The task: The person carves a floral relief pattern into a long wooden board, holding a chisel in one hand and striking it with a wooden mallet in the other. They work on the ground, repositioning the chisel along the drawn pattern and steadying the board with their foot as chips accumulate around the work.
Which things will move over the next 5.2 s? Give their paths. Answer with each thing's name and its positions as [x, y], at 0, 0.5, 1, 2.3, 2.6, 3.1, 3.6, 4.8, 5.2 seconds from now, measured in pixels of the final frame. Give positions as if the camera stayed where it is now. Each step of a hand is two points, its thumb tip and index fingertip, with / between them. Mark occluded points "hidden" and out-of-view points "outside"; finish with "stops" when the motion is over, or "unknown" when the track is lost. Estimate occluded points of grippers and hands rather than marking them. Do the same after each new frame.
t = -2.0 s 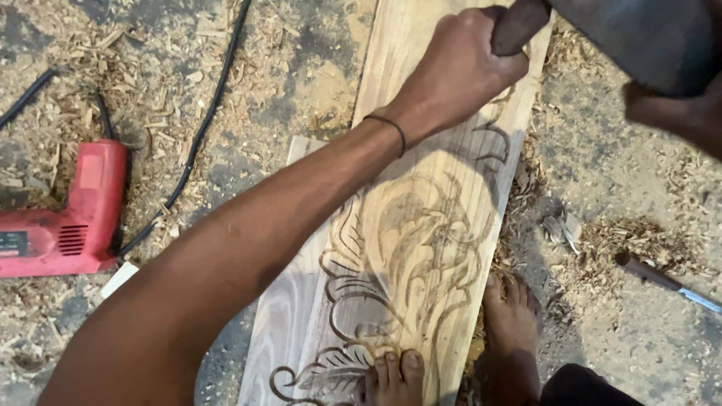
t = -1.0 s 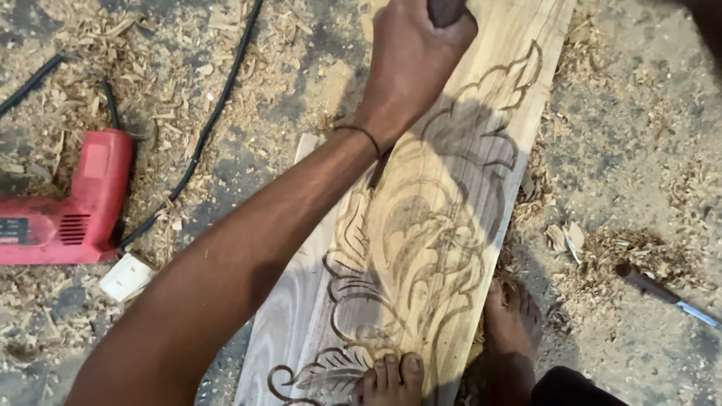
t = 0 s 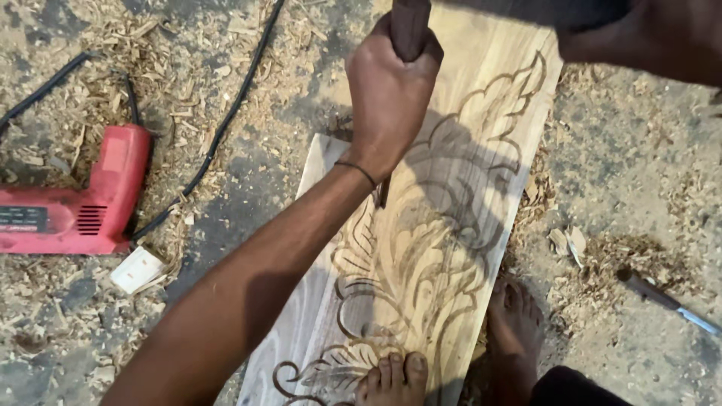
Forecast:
wooden-handled carving chisel: [408, 41] [369, 9] [444, 20] [474, 39] [512, 58] [517, 49] [543, 62] [628, 88] [622, 65]
dark wooden block mallet: [558, 9] [555, 188] [524, 271] [524, 266] [524, 272] [525, 272] [527, 270] outside outside
left hand: [428, 45]/[421, 45] outside/[387, 27] outside/[450, 31] [537, 23]/[518, 29] [563, 59]/[550, 52] [566, 55]/[544, 61] [580, 89]/[580, 71] [608, 121]/[599, 119] [607, 100]/[619, 70]
right hand: [494, 315]/[501, 285] [544, 221]/[566, 142] [513, 304]/[534, 234] [518, 304]/[535, 236] [513, 306]/[531, 237] [517, 309]/[530, 238] [519, 310]/[531, 238] [491, 321]/[488, 292] [489, 317]/[490, 293]

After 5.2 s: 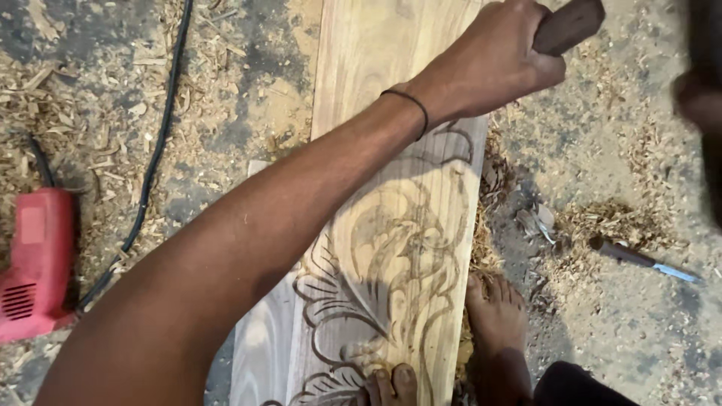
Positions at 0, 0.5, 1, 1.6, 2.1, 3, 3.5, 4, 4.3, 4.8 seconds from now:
wooden-handled carving chisel: [557, 33] [551, 31] [532, 24] [470, 4] [441, 8] [374, 21] [387, 19] [422, 7] outside [379, 136]
dark wooden block mallet: [708, 73] [677, 51] [654, 51] [627, 15] [629, 5] [515, 218] [514, 219] [567, 151] [678, 59] [698, 52]
left hand: [548, 73]/[556, 38] [541, 65]/[547, 38] [524, 61]/[521, 41] [484, 25]/[466, 7] [460, 23]/[447, 21] outside/[395, 33] [438, 5]/[408, 38] [467, 2]/[437, 7] outside outside
right hand: [478, 300]/[476, 275] [471, 323]/[473, 273] [478, 321]/[475, 277] [490, 311]/[479, 274] [590, 51]/outside [504, 250]/[520, 179] [500, 251]/[515, 179] [534, 192]/[571, 107] [491, 329]/[473, 270] [482, 297]/[476, 270]

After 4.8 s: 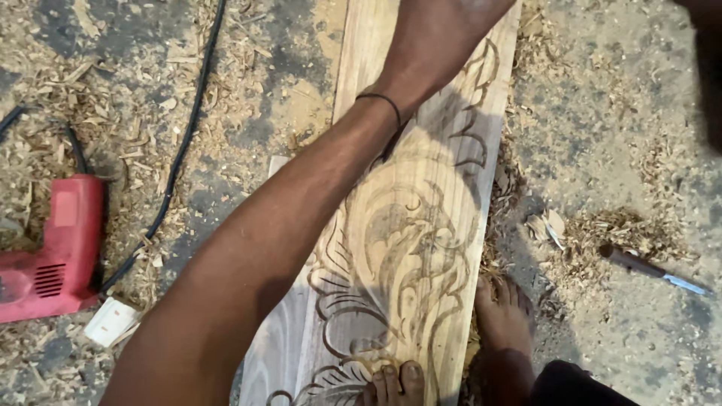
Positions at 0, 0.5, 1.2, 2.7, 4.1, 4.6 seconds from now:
wooden-handled carving chisel: [395, 138] [466, 10] [417, 16] [314, 35] [328, 28] [297, 34]
dark wooden block mallet: [711, 68] [712, 13] [681, 52] [629, 69] hidden [578, 29]
left hand: outside/[479, 5] [497, 16]/[475, 21] [464, 4]/[422, 44] [350, 6]/[334, 50] [356, 12]/[341, 47] [325, 3]/[322, 35]
right hand: [489, 304]/[483, 276] [491, 313]/[482, 272] [495, 316]/[484, 276] [576, 134]/[617, 32] [484, 293]/[485, 272] [553, 115]/[572, 18]

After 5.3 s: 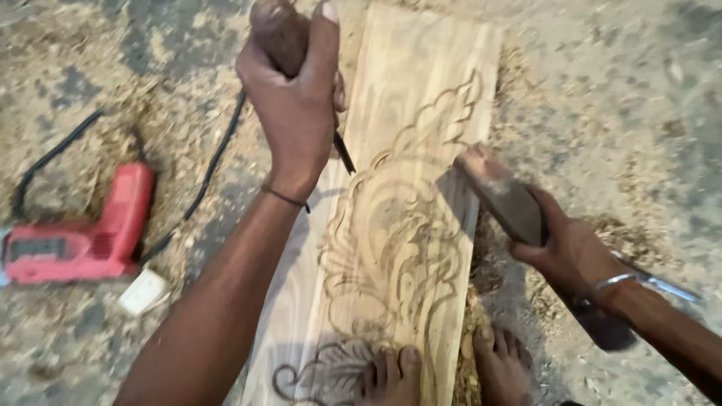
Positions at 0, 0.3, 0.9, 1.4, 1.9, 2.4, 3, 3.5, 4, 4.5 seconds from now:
wooden-handled carving chisel: [289, 51] [237, 80] outside [368, 12] [377, 26] [377, 28] [381, 35] [408, 43] [413, 33] [446, 32]
dark wooden block mallet: [523, 221] [486, 216] [464, 222] [499, 232] [502, 214] [495, 219] [500, 213] [505, 200] [629, 19] [562, 48]
left hand: [325, 17]/[309, 71] [278, 34]/[275, 96] outside/[466, 3] outside/[392, 25] [413, 4]/[400, 33] [415, 10]/[406, 38] [417, 12]/[405, 44] [449, 23]/[439, 41] [446, 17]/[434, 36] [472, 16]/[465, 27]
right hand: [509, 251]/[530, 190] [475, 239]/[498, 197] [455, 246]/[474, 206] [492, 261]/[493, 204] [520, 246]/[515, 197] [503, 255]/[505, 194] [507, 245]/[505, 194] [514, 234]/[512, 177] [507, 237]/[530, 223] [483, 340]/[493, 341]

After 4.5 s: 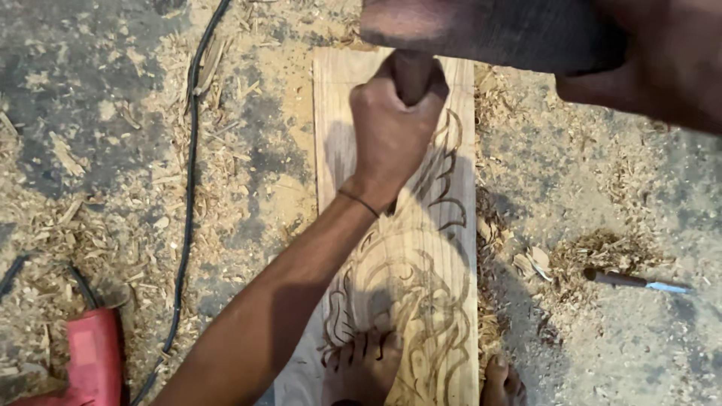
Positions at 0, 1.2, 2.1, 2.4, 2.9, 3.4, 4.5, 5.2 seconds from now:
wooden-handled carving chisel: [411, 86] [392, 70] [417, 74] [436, 76] [383, 80] [377, 102] [393, 89] [391, 50]
dark wooden block mallet: [530, 29] [591, 66] [673, 111] [651, 42] [628, 74] [601, 82] hidden [627, 215]
left hand: [440, 68]/[432, 74] [426, 54]/[411, 74] [449, 64]/[438, 66] [465, 68]/[448, 74] [421, 68]/[402, 98] [415, 85]/[403, 109] [434, 69]/[421, 94] [437, 22]/[405, 68]
right hand: [491, 348]/[501, 348] [553, 117]/[583, 25] [522, 273]/[538, 256] [580, 113]/[597, 42] [583, 130]/[620, 42] [571, 125]/[603, 29] unknown

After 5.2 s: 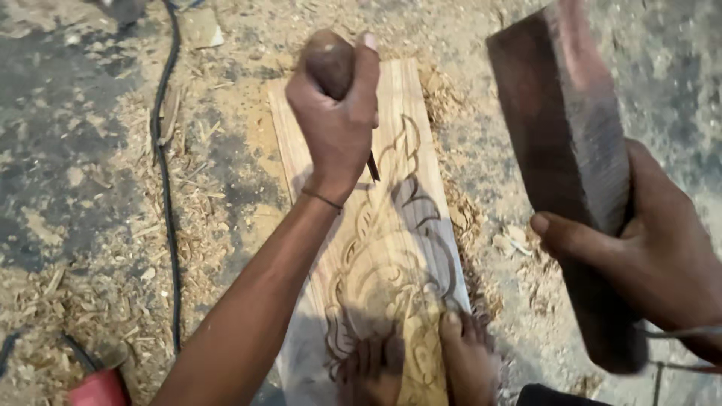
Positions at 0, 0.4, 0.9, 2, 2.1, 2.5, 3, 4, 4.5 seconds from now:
wooden-handled carving chisel: [333, 74] [337, 84] [344, 85] [370, 51] [383, 54] [412, 66] [362, 55] [405, 52] [433, 51]
dark wooden block mallet: [575, 180] [532, 166] [524, 169] [605, 65] [614, 54] [526, 31] [570, 64] [525, 34] [554, 42]
left hand: [368, 43]/[349, 87] [373, 56]/[361, 88] [381, 57]/[370, 86] [395, 37]/[383, 48] [409, 46]/[399, 50] [435, 59]/[421, 64] [390, 32]/[373, 65] [432, 43]/[418, 44] [454, 46]/[441, 51]
right hand: [534, 228]/[569, 172] [510, 215]/[537, 161] [439, 329]/[439, 318] [444, 327]/[445, 323] [443, 330]/[444, 322] stops

